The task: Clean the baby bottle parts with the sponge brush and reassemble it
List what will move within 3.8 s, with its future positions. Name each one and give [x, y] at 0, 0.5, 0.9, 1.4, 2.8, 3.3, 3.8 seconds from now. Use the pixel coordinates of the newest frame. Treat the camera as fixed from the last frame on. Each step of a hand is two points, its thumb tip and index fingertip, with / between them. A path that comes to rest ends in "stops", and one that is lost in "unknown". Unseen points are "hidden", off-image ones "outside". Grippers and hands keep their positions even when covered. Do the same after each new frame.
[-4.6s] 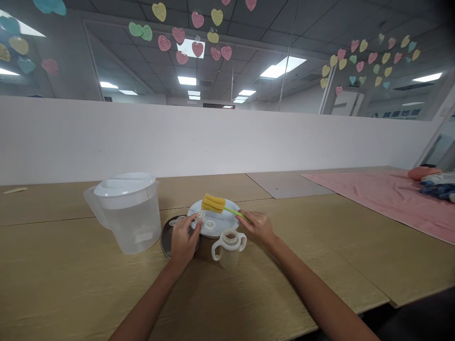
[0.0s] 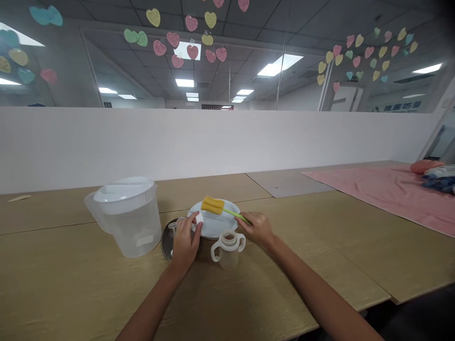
yellow sponge brush with green handle: [223, 209] [220, 220] [219, 223] [225, 212] stops
white bottle collar with nipple: [198, 219] [198, 219] [200, 221] [190, 223] [187, 231] stops
left hand: [200, 224]/[199, 214] [198, 229]/[203, 219] [198, 227]/[199, 215] [193, 222]/[189, 216] [191, 229]/[187, 230] stops
right hand: [237, 219]/[239, 219] [235, 226]/[236, 223] [238, 226]/[240, 227] [243, 213]/[249, 222] stops

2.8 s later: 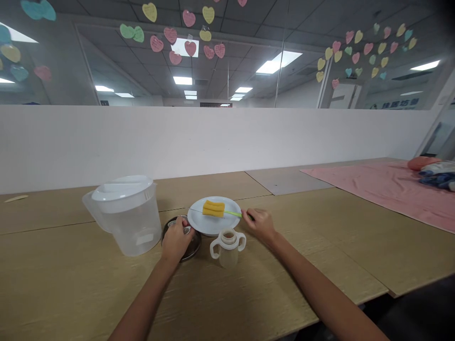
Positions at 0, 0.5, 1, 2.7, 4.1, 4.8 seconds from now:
yellow sponge brush with green handle: [225, 211] [224, 212] [223, 212] [236, 207] [227, 224] [199, 195]
baby bottle with white handles: [228, 248] [228, 248] [228, 248] hidden [214, 228] [198, 213]
right hand: [243, 211]/[248, 221] [243, 211]/[248, 221] [243, 211]/[248, 219] [247, 208]/[251, 218] [231, 221]/[245, 227] [187, 171]/[190, 168]

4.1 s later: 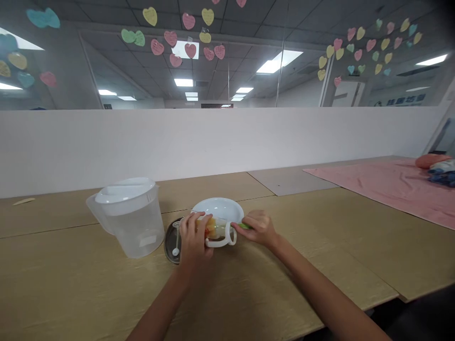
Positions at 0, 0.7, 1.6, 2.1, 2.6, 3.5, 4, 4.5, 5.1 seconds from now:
yellow sponge brush with green handle: [229, 226] [197, 196] [201, 194] [225, 185] [261, 171] [243, 207] [245, 215] stops
baby bottle with white handles: [216, 230] [200, 215] [208, 219] [208, 217] [190, 214] [240, 249] [236, 249] [234, 248] [238, 255]
left hand: [204, 238]/[210, 216] [202, 218]/[196, 205] [212, 224]/[198, 205] [209, 225]/[202, 208] [190, 221]/[200, 209] [241, 261]/[232, 240] [246, 264]/[232, 245] [236, 253]/[235, 239] [227, 249]/[225, 240]
right hand: [234, 223]/[248, 229] [189, 173]/[192, 170] [201, 185]/[204, 193] [230, 161]/[228, 179] [268, 152]/[263, 164] [246, 206]/[239, 208] [244, 222]/[235, 210] [243, 220]/[239, 219] [249, 212]/[246, 209]

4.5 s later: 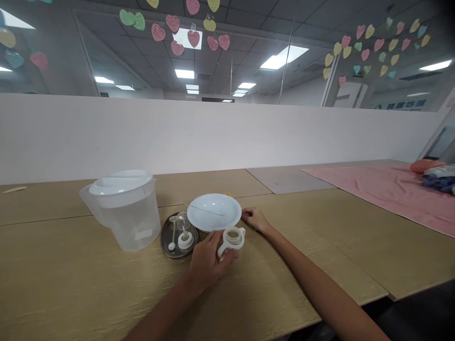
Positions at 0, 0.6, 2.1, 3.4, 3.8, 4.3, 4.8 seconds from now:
thin wire straw brush: [208, 211] [208, 211] [215, 168] [207, 162] [235, 181] [221, 204] [216, 207]
clear disc with weighted straw: [173, 229] [173, 229] [176, 226] [202, 218] stops
left hand: [233, 250]/[232, 235] [224, 245]/[223, 236] [174, 227]/[175, 225] [205, 220]/[208, 222] [207, 221]/[209, 221] stops
right hand: [241, 217]/[237, 216] [247, 209]/[244, 206] [230, 175]/[221, 173] [226, 175]/[217, 166] [229, 164]/[225, 186] [209, 179]/[226, 201] [202, 185]/[224, 204]

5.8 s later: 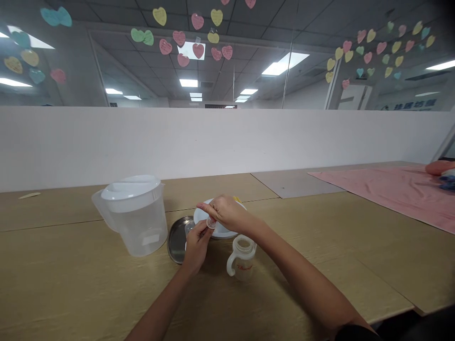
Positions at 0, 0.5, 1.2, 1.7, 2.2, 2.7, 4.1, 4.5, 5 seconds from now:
thin wire straw brush: hidden hidden hidden hidden hidden [219, 210] hidden [211, 224] [208, 223]
clear disc with weighted straw: [211, 224] [212, 224] [208, 225] [210, 221] [210, 222] [215, 222] [213, 222] [221, 216] [216, 221]
left hand: [214, 225]/[218, 228] [215, 224]/[217, 228] [213, 224]/[214, 231] [212, 225]/[213, 233] [214, 224]/[216, 230] [215, 224]/[217, 235] [216, 227]/[220, 233] [196, 224]/[200, 219] [192, 223]/[197, 219]
right hand: [200, 210]/[209, 223] [199, 211]/[216, 225] [201, 219]/[216, 230] [206, 228]/[210, 221] [199, 212]/[215, 215] [211, 197]/[223, 204] [217, 229]/[207, 222] [225, 223]/[220, 219] [218, 225]/[217, 227]

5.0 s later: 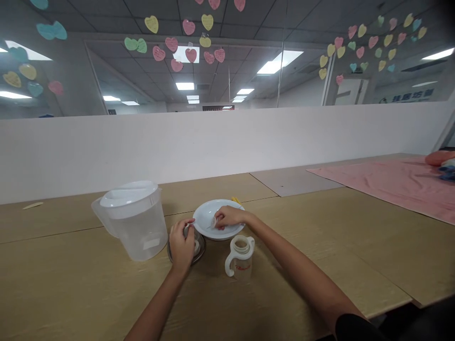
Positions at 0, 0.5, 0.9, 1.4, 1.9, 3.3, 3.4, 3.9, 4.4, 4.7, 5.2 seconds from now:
baby bottle with white handles: [241, 259] [241, 259] [241, 259] [241, 259] [241, 259] [239, 255] [239, 255] [234, 253] [233, 251] stops
white bottle collar with nipple: [196, 245] [196, 245] [196, 245] [198, 239] [205, 232] [250, 231] [247, 233] [241, 238] [235, 239] stops
thin wire straw brush: [205, 225] [223, 219] stops
clear disc with weighted straw: [215, 223] [222, 197] [228, 220] [241, 245] [241, 245] hidden hidden hidden hidden hidden hidden
left hand: [190, 226]/[195, 222] [191, 224]/[194, 222] [196, 240]/[198, 233] [191, 237]/[190, 236] [192, 240]/[191, 234] [248, 263]/[232, 229] [246, 260]/[231, 229] [242, 256]/[229, 229] [242, 254]/[231, 233] [241, 254]/[227, 236] [235, 252]/[223, 234]
right hand: [217, 227]/[216, 229] [225, 205]/[219, 204] [233, 226]/[225, 225] [245, 229]/[235, 233] [200, 246]/[186, 234] [253, 240]/[246, 226] [248, 246]/[241, 228] [238, 245]/[233, 231] [243, 240]/[240, 233] [242, 244]/[240, 238] [232, 280]/[223, 272]

